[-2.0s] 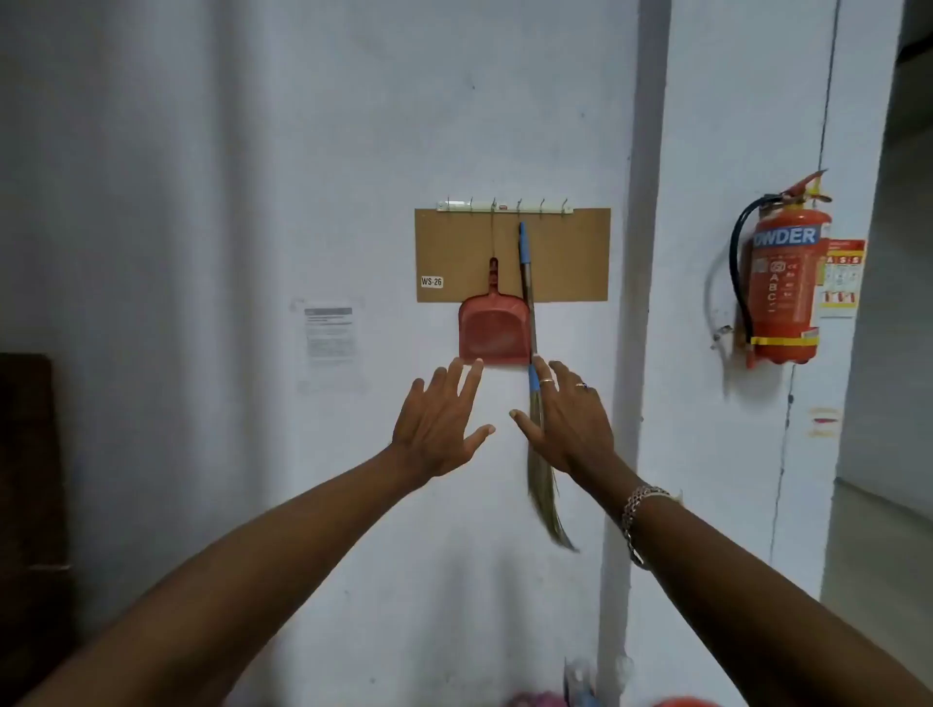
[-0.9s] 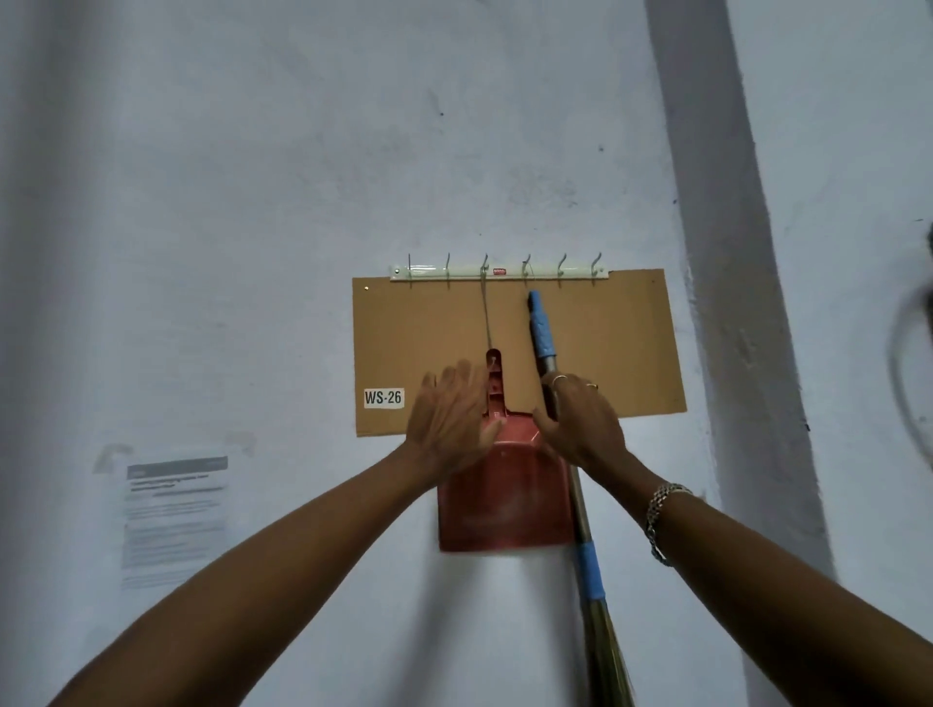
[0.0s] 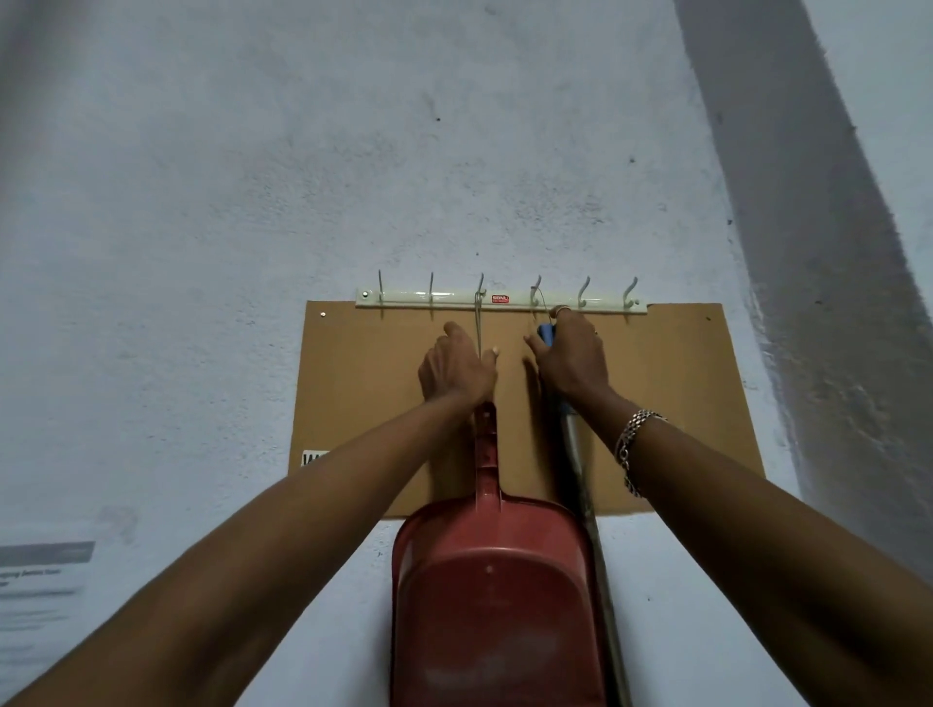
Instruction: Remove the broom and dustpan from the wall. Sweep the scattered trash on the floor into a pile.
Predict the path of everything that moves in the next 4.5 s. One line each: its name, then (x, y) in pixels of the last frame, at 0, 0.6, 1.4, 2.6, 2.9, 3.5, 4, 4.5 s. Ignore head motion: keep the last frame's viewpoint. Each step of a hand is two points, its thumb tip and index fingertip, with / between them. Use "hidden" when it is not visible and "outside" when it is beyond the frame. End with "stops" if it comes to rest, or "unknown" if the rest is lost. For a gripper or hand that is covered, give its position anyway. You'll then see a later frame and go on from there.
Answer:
red plastic dustpan: (494, 590) (493, 575) (483, 602) outside hidden hidden hidden hidden
grass broom with blue handle: (592, 539) (588, 518) (593, 543) hidden hidden hidden hidden hidden
left hand: (494, 346)/(462, 338) (479, 319)/(483, 328) (485, 314)/(481, 320) outside unknown
right hand: (528, 336)/(547, 330) (546, 304)/(549, 316) (551, 315)/(550, 327) outside unknown

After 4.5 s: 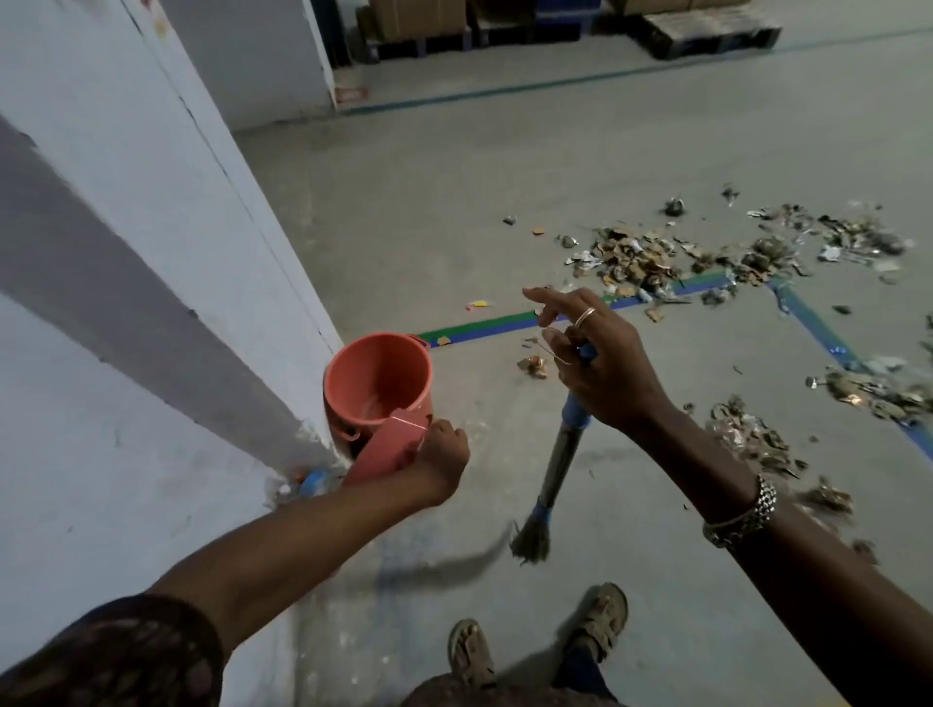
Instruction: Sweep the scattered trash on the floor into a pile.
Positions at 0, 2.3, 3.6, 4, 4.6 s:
red plastic dustpan: (386, 449) (634, 381) (562, 406) (504, 365) (510, 334)
grass broom with blue handle: (558, 464) (740, 513) (586, 503) (553, 436) (597, 410)
left hand: (421, 492)/(435, 480) (605, 404)/(596, 397) (500, 426)/(502, 409) (461, 382)/(459, 373) (465, 363)/(466, 350)
right hand: (556, 328)/(536, 287) (826, 601)/(840, 646) (546, 583)/(552, 590) (531, 492)/(537, 507) (591, 455)/(600, 465)

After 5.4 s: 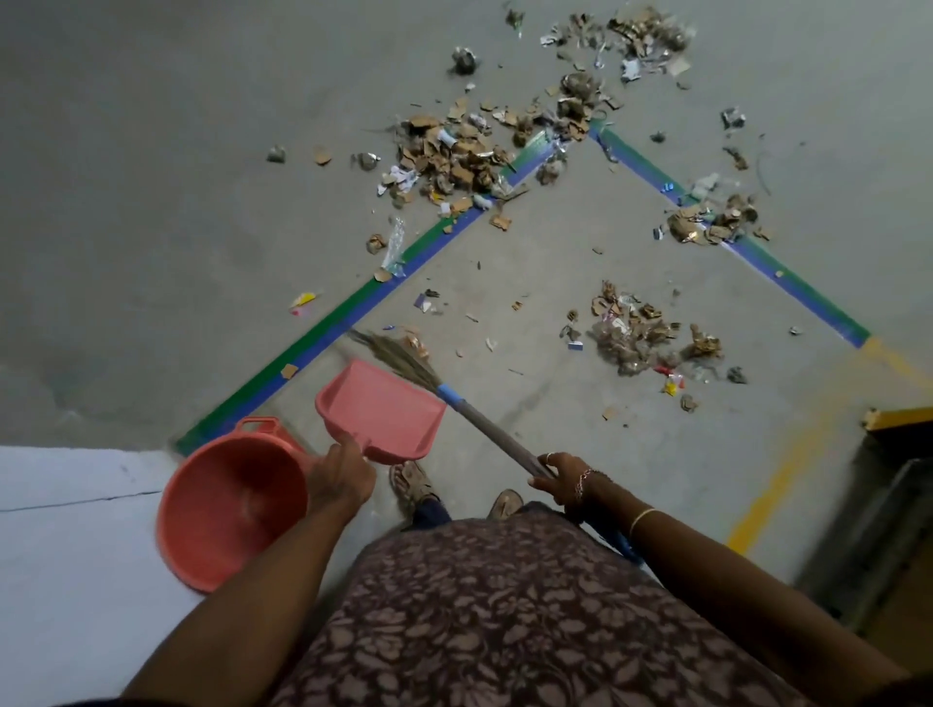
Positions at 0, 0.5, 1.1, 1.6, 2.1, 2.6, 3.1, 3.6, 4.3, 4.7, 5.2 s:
red plastic dustpan: (380, 413) (370, 388) (422, 366) (432, 376) (416, 395) (423, 380) (438, 399) (438, 416) (384, 424) (353, 397) (320, 371)
grass broom with blue handle: (485, 424) (476, 382) (565, 333) (530, 390) (563, 407) (608, 386) (568, 467) (624, 410) (478, 409) (504, 378) (453, 335)
left hand: (357, 462)/(351, 434) (357, 423)/(335, 414) (403, 404)/(385, 393) (410, 413)/(394, 407) (386, 451)/(374, 440) (391, 416)/(384, 405) (400, 431)/(395, 414) (400, 453)/(393, 438) (364, 474)/(337, 449) (327, 443)/(318, 426) (287, 430)/(281, 416)
right hand: (529, 479)/(537, 471) (515, 426)/(524, 431) (578, 379)/(585, 388) (580, 443)/(587, 444) (596, 457)/(605, 462) (621, 443)/(624, 450) (614, 512)/(621, 520) (631, 458)/(638, 473) (512, 454)/(519, 451) (508, 424)/(518, 435) (465, 383)/(470, 390)

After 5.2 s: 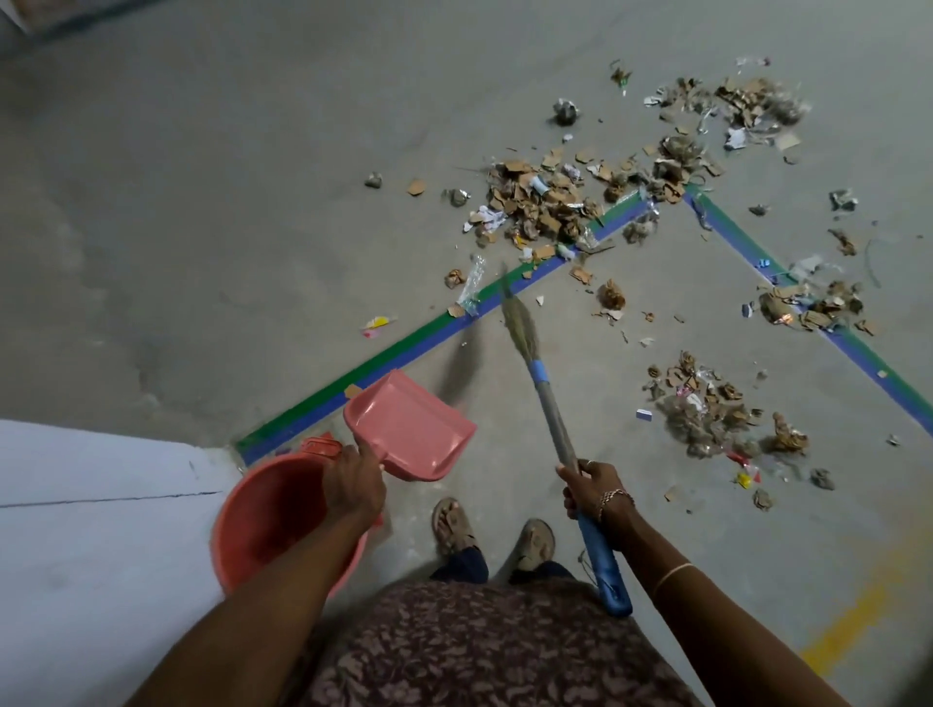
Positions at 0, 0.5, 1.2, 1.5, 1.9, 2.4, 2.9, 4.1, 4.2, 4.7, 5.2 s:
red plastic dustpan: (408, 427) (336, 437) (392, 395) (407, 382) (391, 395) (356, 378) (378, 353) (216, 427) (209, 428) (204, 431) (216, 398)
grass broom with blue handle: (553, 415) (415, 418) (507, 355) (510, 353) (427, 370) (488, 359) (552, 320) (406, 297) (402, 294) (291, 349) (322, 333)
left hand: (369, 485)/(364, 468) (301, 490)/(294, 475) (366, 438)/(321, 395) (389, 423)/(340, 375) (386, 428)/(315, 385) (360, 417)/(293, 379) (385, 391)/(317, 360) (231, 452)/(147, 462) (224, 453)/(138, 464) (204, 445)/(166, 498) (220, 395)/(173, 464)
right hand: (560, 471)/(563, 478) (449, 451)/(453, 448) (510, 396)/(517, 399) (528, 404)/(536, 392) (463, 406)/(464, 397) (503, 394)/(508, 402) (550, 354)/(556, 361) (412, 337)/(422, 335) (412, 324)/(420, 328) (333, 347)/(338, 354) (349, 334)/(363, 344)

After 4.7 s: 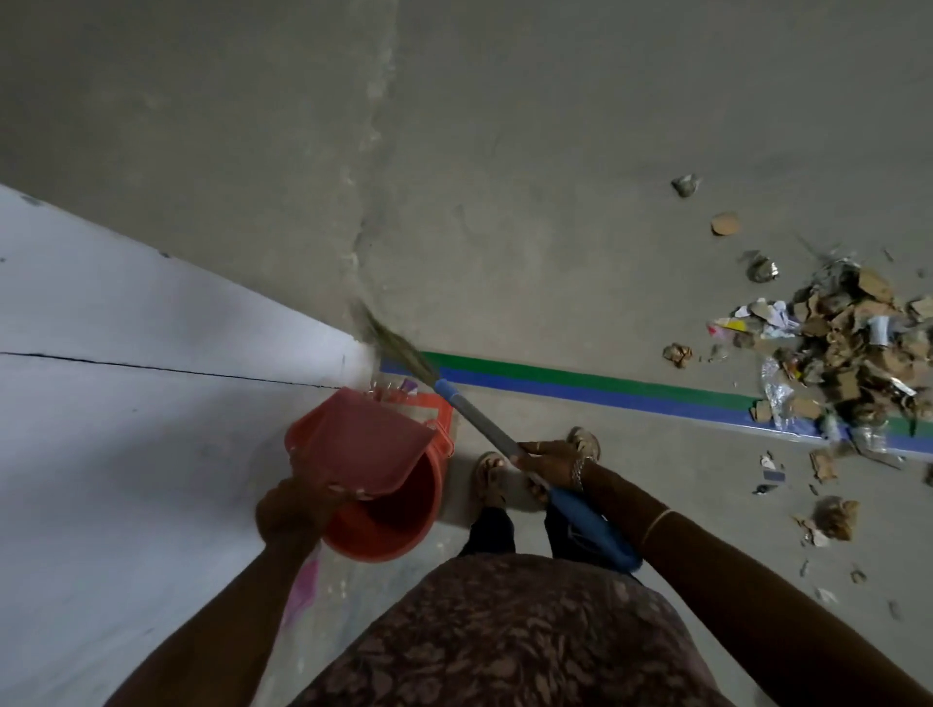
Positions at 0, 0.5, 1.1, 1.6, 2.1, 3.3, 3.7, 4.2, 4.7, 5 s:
red plastic dustpan: (362, 443) (388, 432) (385, 444) (387, 443) (431, 400) (511, 259) (564, 253) (622, 290) (694, 302) (747, 304)
grass broom with blue handle: (478, 418) (516, 404) (516, 409) (509, 387) (632, 365) (667, 346) (753, 393) (681, 398) (821, 494) (886, 550)
left hand: (353, 474)/(302, 479) (391, 459)/(323, 461) (365, 494)/(329, 492) (384, 486)/(314, 461) (433, 442)/(371, 407) (489, 291)/(469, 208) (530, 282)/(534, 199) (587, 307)/(602, 226) (649, 319)/(667, 235) (710, 319)/(700, 243)
right hand: (515, 457)/(513, 455) (538, 428)/(543, 449) (562, 445)/(561, 453) (523, 411)/(533, 427) (631, 401)/(630, 414) (639, 370)/(636, 386) (717, 416)/(712, 426) (667, 445)/(658, 456) (775, 497)/(764, 503) (839, 545)/(825, 550)

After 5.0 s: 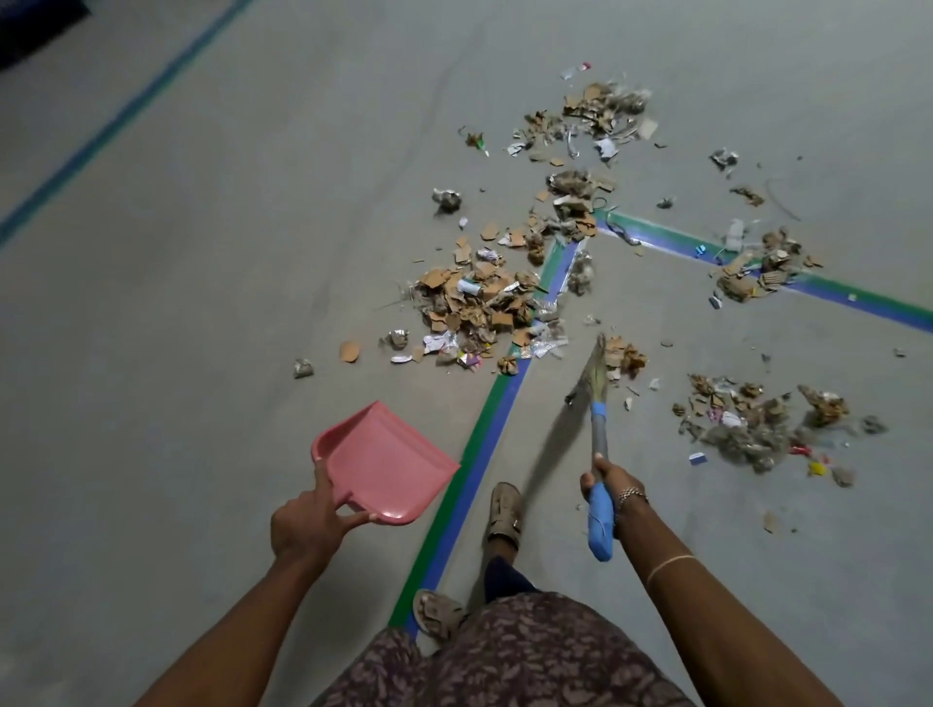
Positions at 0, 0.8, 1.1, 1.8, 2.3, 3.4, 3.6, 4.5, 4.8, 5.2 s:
red plastic dustpan: (383, 464) (335, 439) (308, 431) (246, 392) (203, 385) (153, 389) (154, 391) (192, 345) (241, 314) (277, 286)
grass broom with blue handle: (599, 433) (469, 408) (529, 403) (431, 375) (298, 364) (384, 406) (323, 408) (332, 341) (395, 330) (469, 322)
cardboard and paper scraps: (478, 306) (478, 306) (473, 299) (451, 289) (451, 289) (428, 295) (479, 297) (479, 297) (479, 297) (459, 224)
left hand: (380, 512)/(317, 478) (333, 484)/(263, 457) (299, 474)/(238, 445) (230, 433)/(188, 366) (188, 424)/(135, 375) (129, 429)/(100, 370) (128, 429)/(101, 366) (160, 378)/(133, 326) (210, 341)/(186, 292) (244, 308)/(231, 261)
right hand: (593, 460)/(595, 474) (470, 438)/(477, 449) (516, 434)/(515, 445) (407, 422)/(427, 411) (322, 414)/(327, 402) (344, 440)/(370, 441) (298, 443)/(307, 448) (334, 384)/(337, 374) (393, 372)/(400, 365) (441, 354)/(457, 355)

